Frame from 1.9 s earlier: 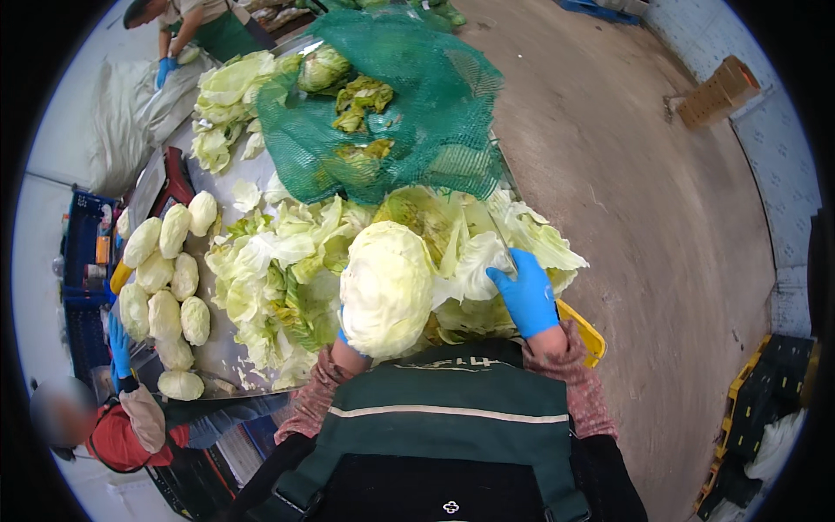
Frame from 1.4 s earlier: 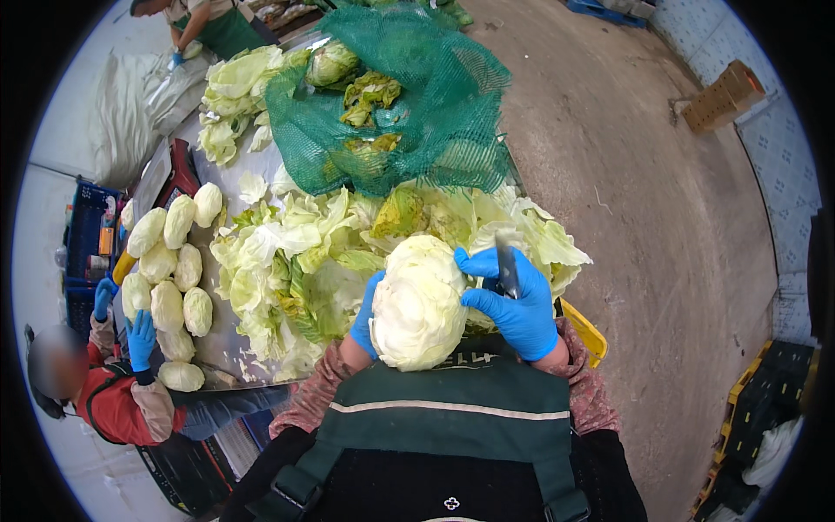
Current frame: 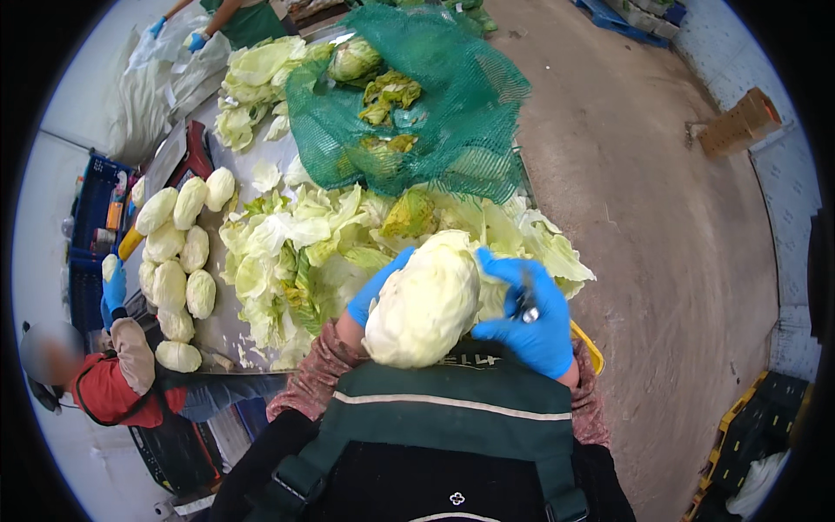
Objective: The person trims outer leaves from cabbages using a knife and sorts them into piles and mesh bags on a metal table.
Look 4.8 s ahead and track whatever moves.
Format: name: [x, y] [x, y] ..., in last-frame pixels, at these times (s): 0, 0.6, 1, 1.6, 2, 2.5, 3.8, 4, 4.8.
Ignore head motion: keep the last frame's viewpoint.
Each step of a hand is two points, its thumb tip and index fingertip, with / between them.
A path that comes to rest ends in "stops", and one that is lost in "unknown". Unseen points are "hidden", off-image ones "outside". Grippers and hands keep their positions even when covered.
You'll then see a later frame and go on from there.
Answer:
pale peeled cabbage: [423, 303] [423, 326] [437, 325] [443, 313] [434, 319] [457, 319] [464, 281] [465, 283] [460, 293]
dark-handled knife: [527, 295] [493, 311] [591, 271] [544, 273] [530, 260] [536, 275] [503, 284] [502, 288] [538, 279]
left hand: [413, 256]/[446, 257] [425, 278]/[455, 283] [434, 262]/[464, 263] [370, 234]/[420, 210] [389, 352]/[421, 254] [417, 329]/[431, 279] [462, 291]/[452, 264] [462, 294]/[453, 265] [448, 306]/[444, 268]
right hand: [473, 321]/[489, 264] [461, 336]/[466, 306] [539, 287]/[551, 280] [514, 313]/[493, 259] [499, 289]/[488, 263] [510, 282]/[499, 265] [505, 299]/[521, 265] [505, 302]/[520, 267] [528, 288]/[540, 267]

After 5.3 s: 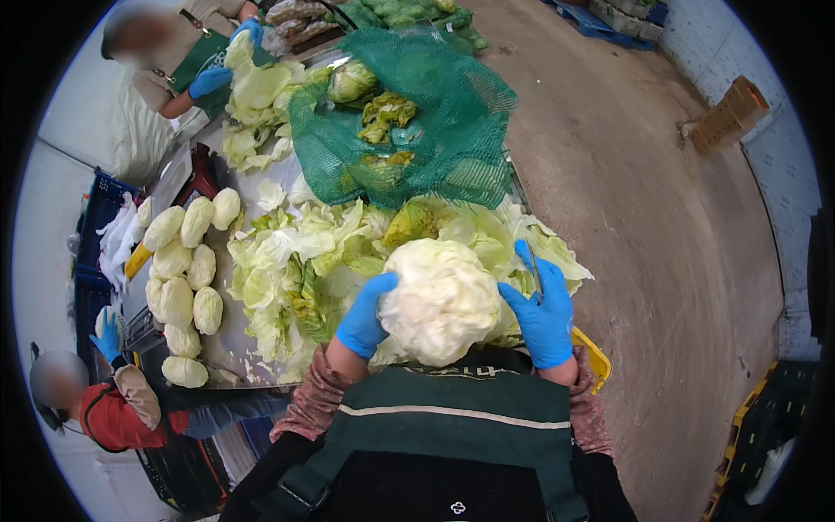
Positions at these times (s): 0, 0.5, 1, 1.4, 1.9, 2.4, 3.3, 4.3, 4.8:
pale peeled cabbage: [438, 300] [447, 315] [445, 312] [441, 297] [453, 295] [452, 284] [443, 305] [447, 306] [422, 315]
dark-handled knife: [535, 273] [561, 247] [504, 293] [516, 270] [490, 307] [494, 293] [526, 269] [510, 247] [482, 314]
large pale cabbage leaf: hidden hidden hidden hidden hidden hidden hidden [469, 249] [436, 297]
left hand: [390, 277]/[416, 264] [416, 300]/[428, 266] [386, 298]/[419, 285] [393, 278]/[416, 258] [441, 289]/[445, 254] [448, 279]/[436, 252] [432, 305]/[437, 257] [424, 318]/[441, 257] [415, 311]/[402, 255]
right hand: [498, 291]/[515, 255] [522, 260]/[533, 226] [480, 303]/[488, 283] [502, 276]/[502, 256] [491, 317]/[504, 263] [492, 301]/[498, 258] [507, 279]/[520, 242] [500, 252]/[510, 231] [470, 308]/[469, 286]

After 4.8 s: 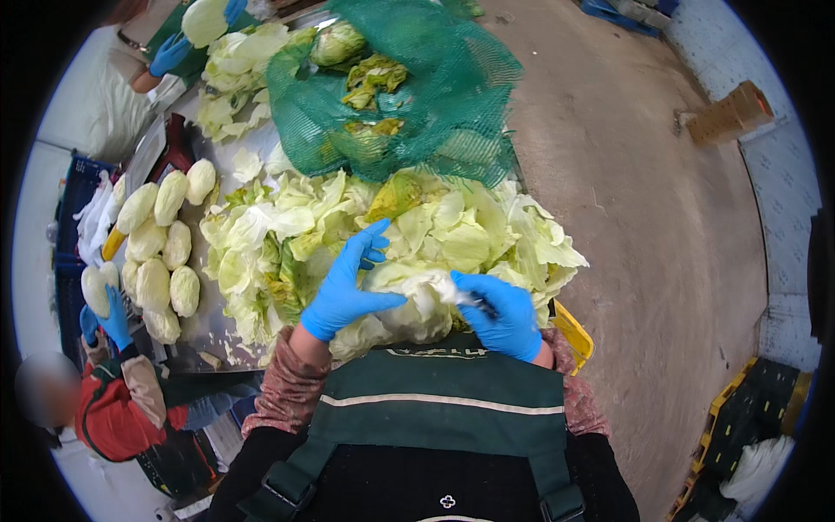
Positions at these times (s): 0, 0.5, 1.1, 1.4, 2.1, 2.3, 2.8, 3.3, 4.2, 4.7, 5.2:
pale peeled cabbage: [410, 300] [401, 298] [385, 316] [415, 297] [387, 252] [386, 253] [430, 272] [439, 302] [445, 304] [457, 306] [427, 302]
dark-handled knife: [475, 303] [476, 286] [476, 267] [476, 258] [530, 244] [519, 255] [476, 292] [581, 233] [562, 239] [541, 261] [536, 318]
large pale cabbage leaf: [428, 286] [369, 184] [329, 178] stops
left hand: [402, 296]/[389, 234] [364, 222]/[357, 212] [370, 315]/[349, 285] [403, 345]/[341, 245] [330, 277]/[358, 248] [340, 280]/[368, 246] [422, 309]/[404, 238] [416, 328]/[416, 268] [410, 323]/[411, 273] [424, 359]/[410, 245] [372, 267]/[414, 255]
right hand: [463, 295]/[463, 271] [427, 305]/[444, 254] [407, 291]/[413, 281] [453, 275]/[452, 271] [509, 259]/[525, 231] [451, 281]/[469, 235] [454, 287]/[453, 248] [511, 250]/[514, 216] [523, 246]/[534, 221] [521, 288]/[489, 227] [472, 332]/[485, 274]

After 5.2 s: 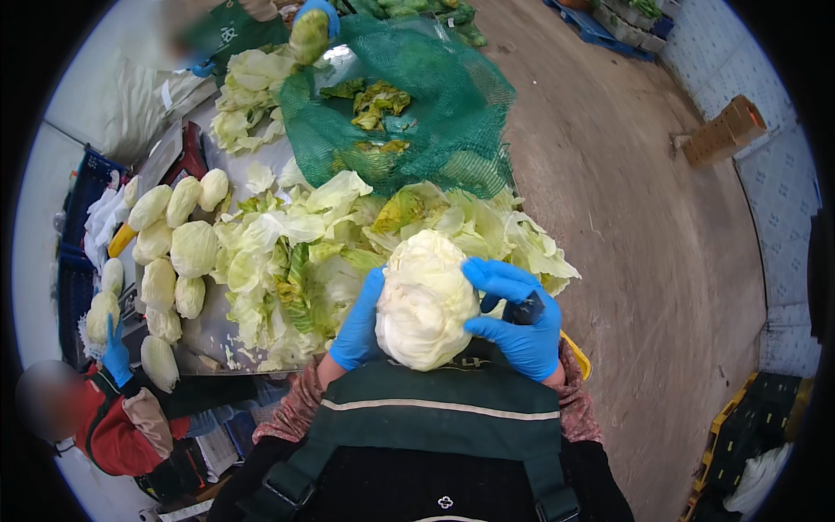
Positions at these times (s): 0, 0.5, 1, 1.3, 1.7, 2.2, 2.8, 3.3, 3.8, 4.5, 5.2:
pale peeled cabbage: [425, 300] [465, 279] [417, 320] [415, 318] [421, 326] [418, 332] [401, 347] [341, 352] [297, 362] [243, 322] [153, 253]
dark-handled knife: [524, 309] [518, 309] [514, 309] [457, 337] [472, 339] [504, 309] [514, 305] [425, 344] [426, 327] [333, 280] [406, 303]
left hand: [376, 269]/[414, 262] [385, 253]/[417, 215] [380, 267]/[425, 261] [381, 268]/[422, 262] [381, 281]/[414, 270] [377, 287]/[403, 270] [356, 301]/[394, 275] [308, 308]/[349, 284] [274, 318]/[317, 298] [243, 334]/[259, 291] [175, 256]/[152, 249]
right hand: [466, 324]/[477, 270] [522, 297]/[496, 275] [491, 339]/[490, 309] [483, 350]/[471, 304] [479, 350]/[476, 313] [477, 339]/[471, 322] [515, 338]/[515, 309] [444, 369]/[433, 329] [422, 348]/[409, 344] [314, 303]/[309, 293] [389, 317]/[390, 312]

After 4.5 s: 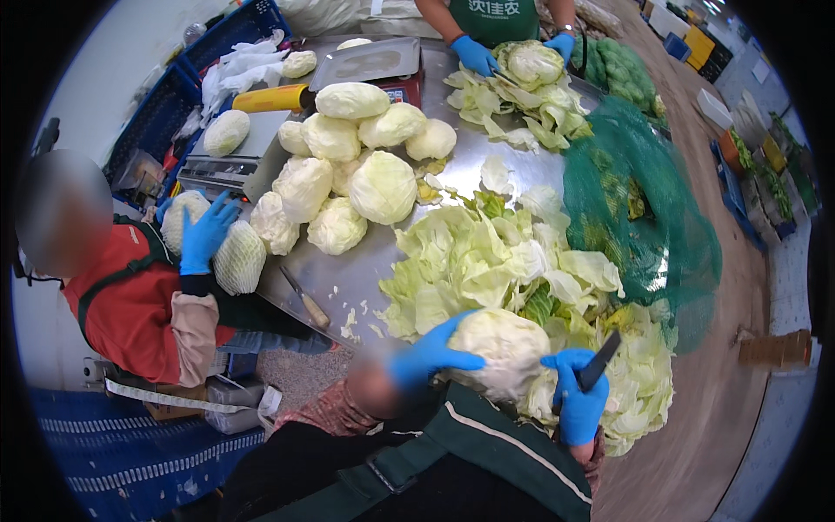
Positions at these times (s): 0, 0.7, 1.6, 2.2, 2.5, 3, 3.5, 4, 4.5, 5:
pale peeled cabbage: [498, 352] [338, 155] [338, 175] stops
dark-handled knife: [596, 364] [590, 392] hidden hidden hidden hidden hidden hidden [542, 499] [610, 440]
heap of loose cabbage leaves: [528, 307] [528, 307] [528, 325] [549, 341] [540, 368] [557, 417] [533, 470] [549, 481] stops
left hand: [479, 359]/[489, 311] [353, 175]/[331, 147] [452, 253]/[439, 223] [531, 306]/[526, 289] [540, 344]/[542, 325] [579, 406]/[582, 381] [587, 486]/[585, 477] [564, 489]/[563, 478] [587, 313]/[587, 298] [595, 372]/[605, 347]
right hand: [558, 367]/[561, 356] [571, 395]/[572, 391] [631, 396]/[655, 385] [609, 388]/[611, 377] [584, 438]/[588, 429] [547, 473]/[546, 466] [498, 501]/[497, 498] [514, 485]/[509, 478] [542, 488]/[537, 481] [599, 435]/[605, 428]

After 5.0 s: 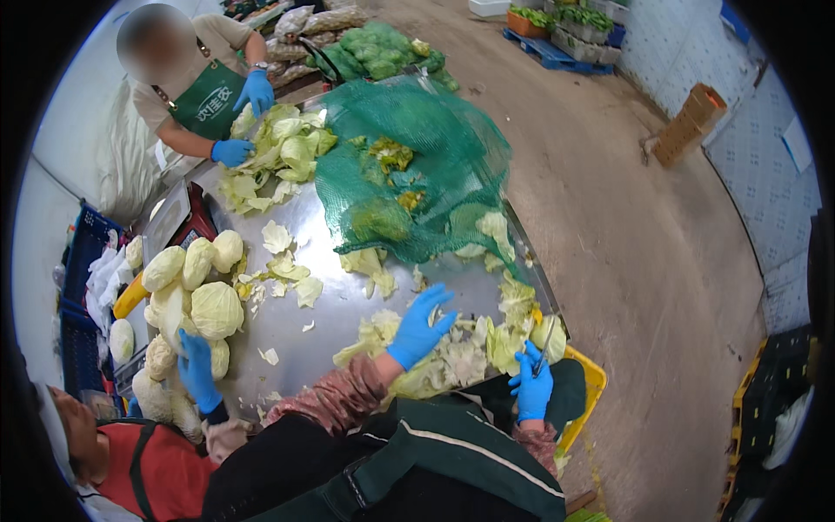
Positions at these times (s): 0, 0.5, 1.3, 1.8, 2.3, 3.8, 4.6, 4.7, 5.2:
dark-handled knife: [543, 352] [528, 342] [546, 270] [541, 287] [543, 265] [485, 382] [470, 343] [470, 342] [479, 344]
green mesh bag: [415, 170] [414, 183] [417, 236] stops
cabbage with browned outer leaves: hidden hidden hidden [402, 142] [343, 236] [446, 339] [435, 326] [435, 324] [432, 332]
left hand: [452, 317]/[445, 290] [427, 284]/[418, 287] [408, 170]/[406, 162] [408, 132]/[408, 131] [361, 245]/[344, 196] [438, 331]/[415, 303] [418, 292]/[429, 298] [416, 290]/[428, 297] [412, 316]/[404, 292]
right hand: [524, 358]/[528, 346] [518, 355]/[517, 347] [544, 281]/[548, 281] [541, 293]/[544, 291] [550, 276]/[552, 271] [481, 379]/[488, 380] [473, 345]/[475, 344] [474, 342]/[476, 341] [474, 364]/[483, 366]

